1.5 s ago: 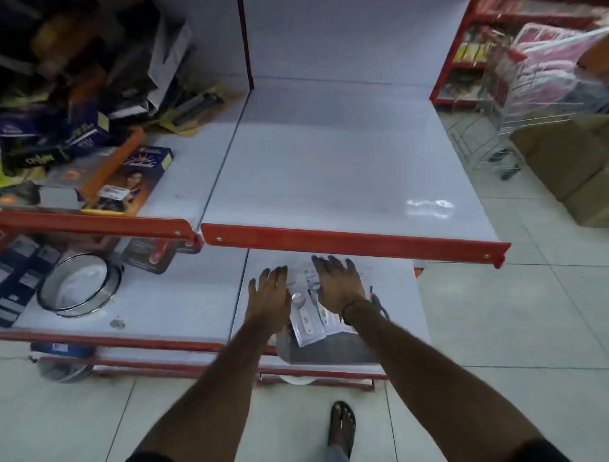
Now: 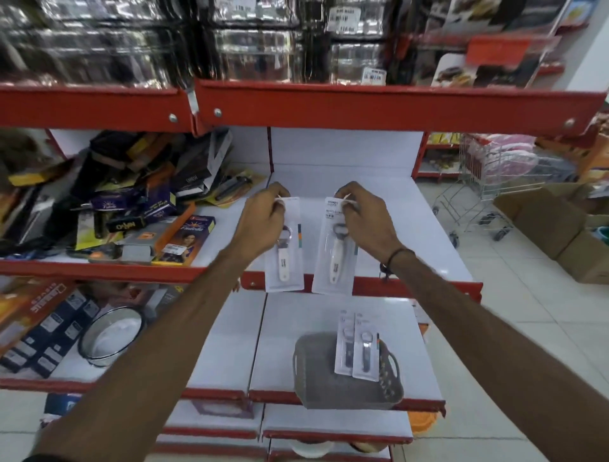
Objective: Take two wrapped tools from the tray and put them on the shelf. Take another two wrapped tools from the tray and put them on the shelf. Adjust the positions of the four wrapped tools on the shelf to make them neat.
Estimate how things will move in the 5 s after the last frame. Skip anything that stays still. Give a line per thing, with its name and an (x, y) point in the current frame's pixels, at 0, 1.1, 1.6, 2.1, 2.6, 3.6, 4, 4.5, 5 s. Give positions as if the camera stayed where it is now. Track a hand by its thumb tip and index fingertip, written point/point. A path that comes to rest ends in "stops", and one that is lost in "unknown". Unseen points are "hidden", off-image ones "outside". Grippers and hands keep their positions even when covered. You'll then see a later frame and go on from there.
packaged white-handled bottle opener: (337, 247) (326, 251) stops
packaged dark-handled bottle opener: (346, 343) (346, 343) (346, 343) (347, 341) (346, 337) (357, 241) (355, 261) stops
packaged dark-handled bottle opener: (366, 349) (366, 349) (366, 349) (369, 336) (366, 335) (404, 234) (392, 253) stops
left hand: (274, 201)/(286, 201) (332, 296)/(337, 290) (343, 337)/(341, 312) (338, 312)/(341, 313) (339, 330)/(341, 324) (347, 213)/(356, 214) (315, 231)/(317, 216) (287, 264)/(293, 233) (317, 268)/(318, 231)
right hand: (350, 203)/(337, 199) (354, 290)/(346, 291) (366, 330)/(368, 309) (370, 316)/(370, 310) (371, 325)/(369, 321) (405, 210)/(394, 207) (363, 230)/(362, 210) (324, 271)/(317, 240) (325, 271)/(317, 240)

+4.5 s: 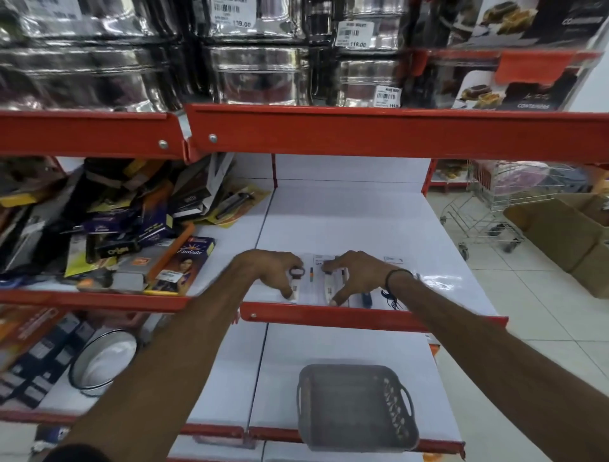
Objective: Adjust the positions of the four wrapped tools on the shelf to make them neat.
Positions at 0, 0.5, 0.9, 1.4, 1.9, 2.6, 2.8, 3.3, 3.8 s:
packaged dark-handled bottle opener: (393, 284) (393, 284) (393, 284) (393, 284) (393, 284) (393, 284) (412, 284) stops
left hand: (291, 295)/(297, 259) (324, 301)/(324, 256) (321, 301)/(322, 263) (321, 302)/(321, 263) (350, 291)/(337, 257) (352, 302)/(346, 263) stops
right hand: (331, 304)/(324, 267) (332, 304)/(323, 267) (356, 299)/(349, 250) (375, 305)/(363, 262) (373, 305)/(362, 265) (375, 302)/(367, 257) (408, 301)/(398, 258) (404, 305)/(393, 268) (408, 304)/(392, 268)

